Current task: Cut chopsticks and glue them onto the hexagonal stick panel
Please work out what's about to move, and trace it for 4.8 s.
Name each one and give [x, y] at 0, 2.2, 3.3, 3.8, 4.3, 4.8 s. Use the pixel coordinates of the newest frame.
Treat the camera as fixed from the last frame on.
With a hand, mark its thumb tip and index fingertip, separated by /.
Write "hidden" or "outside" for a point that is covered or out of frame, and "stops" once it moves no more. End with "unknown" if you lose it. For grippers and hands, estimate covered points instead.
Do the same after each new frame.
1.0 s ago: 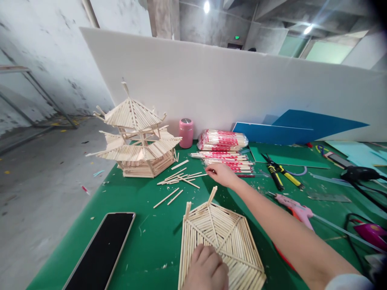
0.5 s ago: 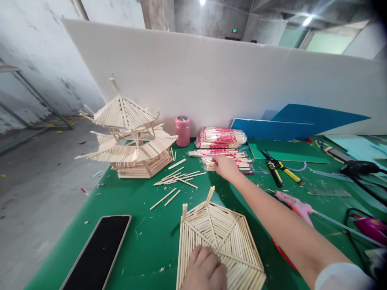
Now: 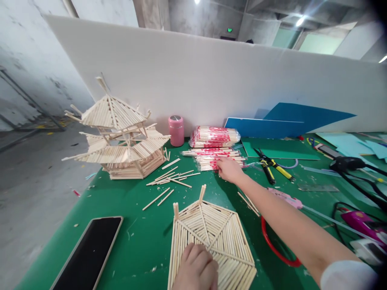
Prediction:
wooden chopstick: hidden [238, 245] [298, 224] [251, 255] [232, 230] [238, 209]
wooden chopstick: hidden [241, 247] [301, 229] [253, 261] [235, 232] [241, 211]
left hand: [209, 268]/[218, 270] outside/[224, 274] unknown
right hand: [218, 169]/[217, 164] [233, 281]/[216, 259] [342, 217]/[345, 225] [293, 221]/[280, 227] [226, 254]/[216, 242] [236, 213]/[229, 221]

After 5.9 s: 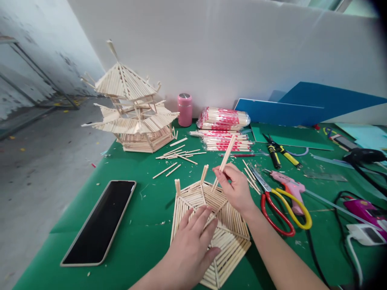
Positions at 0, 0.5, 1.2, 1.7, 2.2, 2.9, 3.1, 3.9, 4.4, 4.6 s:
wooden chopstick: [223, 163] [229, 165] [219, 156] [215, 159] [214, 162] [210, 163] stops
wooden chopstick: [225, 164] [232, 165] [222, 157] [217, 160] [216, 160] [213, 161] [210, 162] [222, 151] [233, 137] [224, 140]
left hand: [215, 248]/[220, 222] [206, 221]/[211, 223] [193, 162]/[195, 162] [207, 164]/[213, 162] [208, 173]/[210, 168] [209, 170]/[212, 174] [208, 170]/[212, 176] [209, 170]/[209, 175] [208, 170]/[207, 175] [207, 170]/[205, 174]
right hand: [219, 173]/[213, 174] [220, 175]/[215, 175] [214, 168]/[208, 170] [211, 174]/[206, 175] [211, 177]/[204, 177] [209, 177]/[204, 177] [208, 177]/[206, 179] [217, 169]/[211, 171] [209, 164]/[208, 158] [208, 163]/[206, 165]

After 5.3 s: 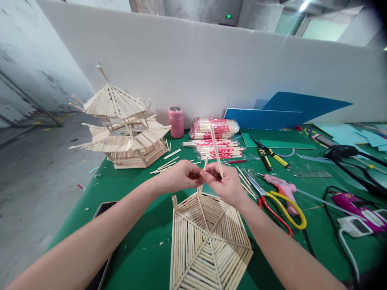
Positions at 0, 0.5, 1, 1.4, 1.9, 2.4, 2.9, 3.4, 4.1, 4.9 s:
wooden chopstick: [217, 153] [214, 155] [215, 155] [216, 155] [219, 154] [218, 153] [221, 154] [225, 160] [228, 163] [231, 164]
left hand: [202, 183]/[201, 187] [203, 183]/[200, 187] [202, 183]/[200, 187] [202, 183]/[200, 188] [203, 182]/[203, 188] [203, 180]/[205, 185] [207, 179]/[203, 182] [204, 179]/[204, 182] [208, 171]/[208, 177] [205, 172]/[207, 178]
right hand: [203, 175]/[203, 178] [204, 176]/[202, 179] [204, 176]/[202, 178] [204, 176]/[202, 178] [204, 176]/[203, 178] [204, 176]/[204, 178] [204, 177]/[202, 169] [204, 183]/[204, 181] stops

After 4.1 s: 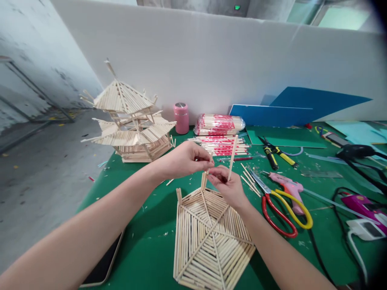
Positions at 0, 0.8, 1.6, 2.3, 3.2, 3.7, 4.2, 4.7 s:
wooden chopstick: [209, 171] [207, 170] [213, 168] [248, 194] [238, 207] [223, 206] [219, 205] [222, 204]
wooden chopstick: [232, 159] [235, 160] [242, 160] [314, 190] [258, 191] [249, 202] stops
scissors with red and yellow handles: [277, 201] [277, 201] [277, 201] [277, 201] [277, 201] [270, 197] [290, 204] [278, 240]
left hand: [212, 166]/[212, 172] [209, 167]/[211, 173] [214, 166]/[219, 173] [244, 199]/[249, 223] [238, 213]/[244, 226] [222, 214]/[227, 226] [217, 215]/[223, 228] [221, 210]/[228, 222]
right hand: [209, 178]/[207, 174] [209, 178]/[207, 175] [212, 177]/[211, 175] [246, 201]/[242, 200] [253, 206]/[245, 197] [278, 206]/[274, 194] [307, 208]/[301, 199] [285, 270]/[272, 225]

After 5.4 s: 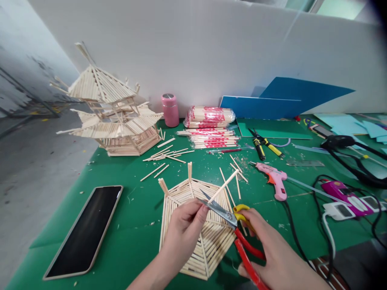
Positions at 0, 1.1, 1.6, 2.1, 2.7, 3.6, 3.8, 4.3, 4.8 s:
wooden chopstick: [212, 200] [220, 213] [217, 212] [224, 215] [233, 219] [229, 216] [226, 219] [226, 217] [225, 220]
scissors with red and yellow handles: [237, 226] [236, 236] [231, 233] [235, 238] [240, 242] stops
left hand: [207, 208]/[209, 225] [212, 221]/[217, 230] [208, 221]/[214, 231] [213, 223]/[219, 235] [219, 230]/[226, 240] [216, 223]/[224, 233] [214, 226]/[225, 236] [217, 223]/[224, 236] [218, 225]/[227, 242]
right hand: [247, 262]/[239, 212] [231, 250]/[229, 235] [233, 258]/[229, 227] [234, 271]/[231, 224] [237, 268]/[229, 227] [231, 265]/[226, 223] [233, 269]/[229, 223] [235, 265]/[225, 232] [237, 271]/[227, 235]

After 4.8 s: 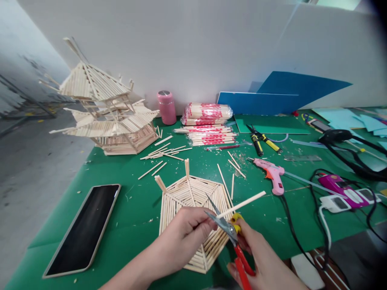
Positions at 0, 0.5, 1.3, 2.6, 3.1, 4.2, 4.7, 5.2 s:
wooden chopstick: [221, 215] [221, 212] [220, 210] [212, 214] [205, 211] [178, 241] [195, 242] [217, 243]
wooden chopstick: [226, 186] [226, 186] [226, 186] [226, 186] [226, 186] [226, 186] [223, 198] [231, 186]
scissors with red and yellow handles: [234, 236] [233, 232] [232, 230] [244, 208] stops
short chopstick piece: hidden hidden hidden hidden [210, 208] [181, 156] stops
left hand: [214, 220]/[224, 236] [213, 218]/[221, 231] [214, 215]/[224, 227] [209, 217]/[209, 231] [201, 216]/[204, 221] [188, 211]/[192, 226] unknown
right hand: [234, 264]/[224, 229] [233, 262]/[226, 230] [231, 260]/[226, 224] [238, 217]/[230, 204] [216, 213]/[207, 207] [197, 155]/[193, 150] [223, 177]/[226, 181] [228, 166]/[227, 165]

